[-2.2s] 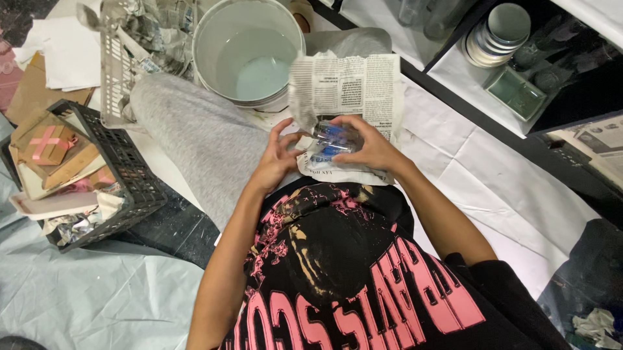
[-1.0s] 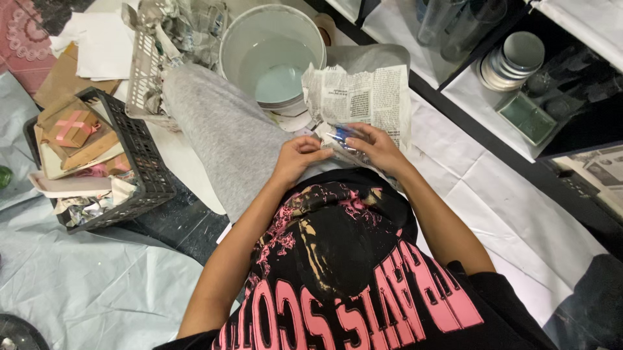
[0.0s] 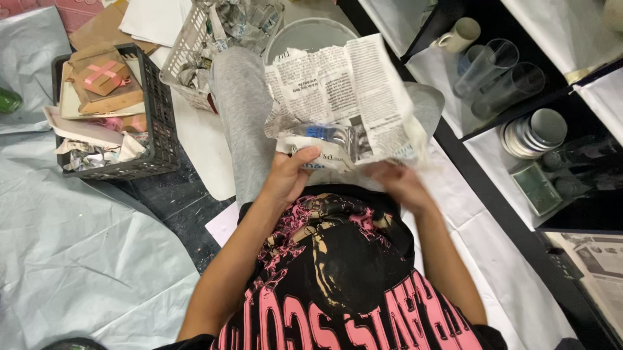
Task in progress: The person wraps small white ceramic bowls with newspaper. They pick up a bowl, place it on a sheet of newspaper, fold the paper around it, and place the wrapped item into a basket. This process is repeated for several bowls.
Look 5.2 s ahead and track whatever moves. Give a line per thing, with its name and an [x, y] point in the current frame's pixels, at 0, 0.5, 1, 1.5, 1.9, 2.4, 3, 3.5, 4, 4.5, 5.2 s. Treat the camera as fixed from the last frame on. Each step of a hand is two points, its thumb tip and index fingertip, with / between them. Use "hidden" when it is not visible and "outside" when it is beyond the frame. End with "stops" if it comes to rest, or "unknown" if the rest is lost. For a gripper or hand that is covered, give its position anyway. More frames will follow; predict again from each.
clear glass with blue label: [323, 133] [345, 152] hidden hidden hidden hidden hidden hidden hidden hidden hidden
newspaper sheet with black text: [341, 102] [360, 136] [339, 148] [334, 169] [350, 169] [336, 190] [340, 197] [338, 202] [354, 184] [370, 178] [405, 62]
left hand: [315, 153]/[311, 132] [344, 167]/[337, 147] [341, 162]/[340, 155] [341, 169]/[352, 177] [334, 168]/[342, 152] [333, 187]/[346, 176] [339, 192]/[347, 179] [330, 186]/[345, 178] [339, 175]/[341, 164] [375, 193]/[358, 186] [405, 63]/[397, 40]
right hand: [379, 174]/[379, 155] [372, 152]/[375, 142] [357, 169]/[367, 139] [336, 201]/[341, 153] [334, 199]/[352, 151] [327, 222]/[353, 136] [342, 223]/[336, 164] [329, 220]/[339, 173] [334, 210]/[342, 170] [374, 188]/[352, 156] [405, 79]/[396, 74]

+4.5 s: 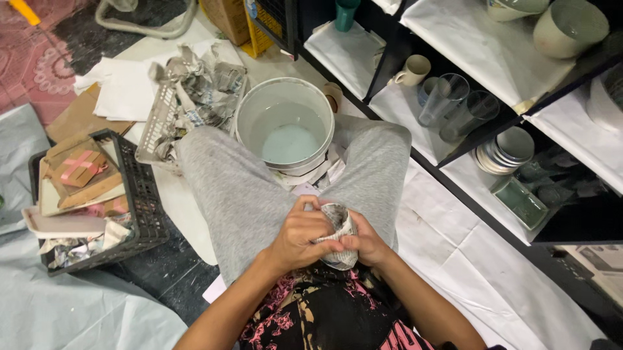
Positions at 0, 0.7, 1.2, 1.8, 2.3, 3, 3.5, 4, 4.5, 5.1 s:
newspaper sheet with black text: [337, 234] [355, 116] [361, 36] [380, 28] [380, 22] stops
newspaper sheet with blue headline: hidden hidden [242, 50] [242, 50] [242, 50] [242, 50] [193, 99] [200, 104] [193, 63] [188, 74]
newspaper piece with green picture: hidden hidden hidden hidden hidden hidden hidden hidden [204, 65] [192, 88]
left hand: [344, 248]/[329, 243] [355, 115]/[346, 95] [368, 53]/[359, 27] [392, 38]/[373, 13] [372, 47]/[363, 30] [203, 136]/[196, 131] [228, 139]/[229, 131] [227, 141]/[223, 136] [199, 115]/[197, 114] [207, 116]/[209, 122]
right hand: [346, 240]/[323, 207] [360, 127]/[354, 120] [385, 36]/[368, 41] [353, 67]/[341, 78] [343, 67]/[332, 75] [267, 80]/[264, 80] [233, 87]/[230, 85] [238, 76]/[232, 74] [236, 85]/[232, 81] [217, 108]/[207, 103]

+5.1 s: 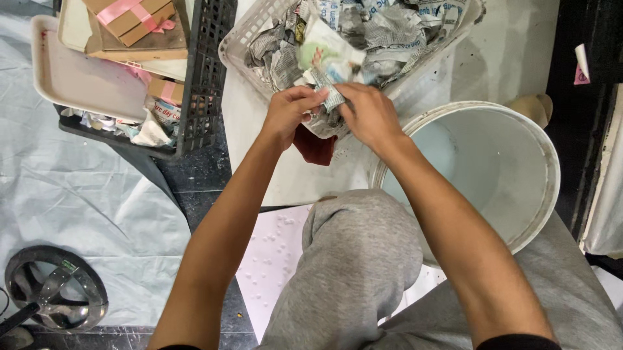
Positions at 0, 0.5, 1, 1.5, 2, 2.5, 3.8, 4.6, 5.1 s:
newspaper sheet with blue headline: [329, 97] [392, 54] [437, 71] [513, 125] [503, 234] outside outside outside outside
newspaper piece with green picture: [329, 49] [316, 72] [395, 8] stops
left hand: [322, 95]/[319, 102] [282, 103]/[275, 101] [293, 128]/[293, 120] [306, 150]/[310, 137] [439, 230]/[455, 186] [467, 328]/[470, 311] [412, 295]/[423, 285] outside outside
right hand: [342, 106]/[334, 84] [398, 71]/[424, 43] [453, 84]/[467, 66] [537, 157]/[550, 138] [524, 245]/[569, 227] outside/[562, 347] outside outside outside

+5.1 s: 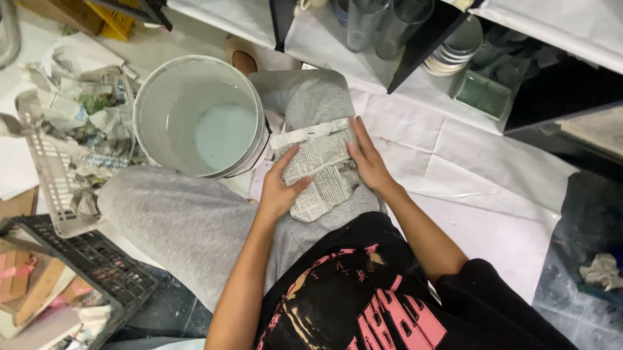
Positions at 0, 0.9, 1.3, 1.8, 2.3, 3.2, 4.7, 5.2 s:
newspaper sheet with blue headline: [319, 170] [360, 160] [358, 155] [367, 205] [360, 199] [337, 197] [320, 168] [322, 171]
small white ceramic bowl: [463, 37] [463, 37] [454, 34] [476, 46] [378, 148] [325, 183] [301, 174] [309, 183]
left hand: [312, 179]/[298, 145] [332, 189]/[325, 153] [329, 183]/[320, 152] [334, 187]/[328, 170] [319, 179]/[322, 163] [316, 185]/[314, 170] [291, 174]/[281, 143] [291, 172]/[307, 173]
right hand: [352, 142]/[354, 121] [464, 40]/[470, 47] [460, 40]/[467, 45] [492, 59]/[485, 63] [400, 132]/[396, 139] [328, 165]/[334, 167] [336, 132]/[330, 126] [341, 122]/[335, 118]

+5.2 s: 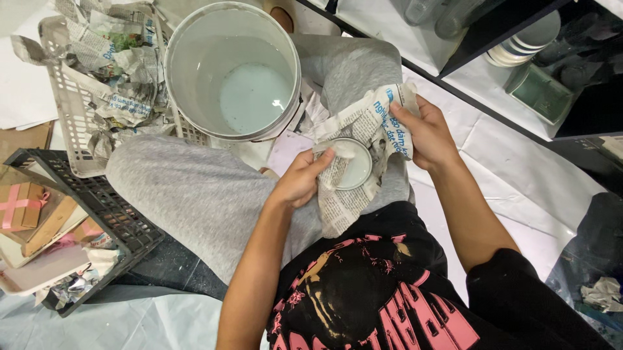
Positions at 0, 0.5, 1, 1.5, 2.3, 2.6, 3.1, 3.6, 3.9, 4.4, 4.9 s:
newspaper sheet with blue headline: [362, 154] [353, 165] [336, 173] [327, 173] [327, 181] [325, 180] [323, 183] [324, 186] [327, 184] [321, 177] [319, 165]
small white ceramic bowl: [347, 163] [347, 164] [332, 169] [317, 174] hidden hidden hidden hidden hidden hidden hidden
left hand: [329, 149]/[343, 153] [340, 163]/[344, 144] [324, 154]/[337, 126] [318, 144]/[328, 128] [323, 145]/[335, 131] [324, 146]/[330, 129] [330, 155]/[345, 142] [329, 157]/[337, 141] [333, 160]/[336, 139] [332, 161]/[331, 138] [326, 156]/[327, 134]
right hand: [394, 104]/[386, 98] [372, 124]/[368, 114] [345, 175]/[329, 162] [370, 174]/[349, 147] [342, 169]/[338, 160] [344, 176]/[334, 162] [356, 190]/[343, 167] [347, 181]/[343, 176] [334, 174]/[321, 144] [333, 177]/[330, 135] [314, 189]/[305, 176]

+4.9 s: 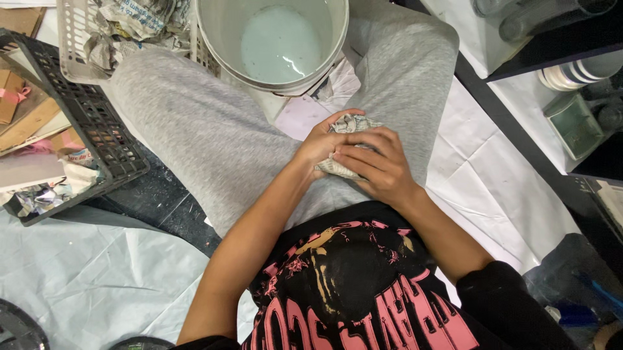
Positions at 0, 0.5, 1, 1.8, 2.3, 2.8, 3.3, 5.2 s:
newspaper sheet with blue headline: [349, 146] [357, 142] [368, 130] [338, 99] [319, 86] outside outside outside
left hand: [357, 138]/[362, 115] [363, 134]/[364, 114] [365, 133]/[370, 102] [315, 88]/[328, 82] [310, 59]/[310, 62] outside outside outside
right hand: [339, 169]/[336, 154] [349, 143]/[353, 133] [375, 119]/[382, 99] [353, 69]/[351, 93] [332, 54]/[329, 74] outside outside outside

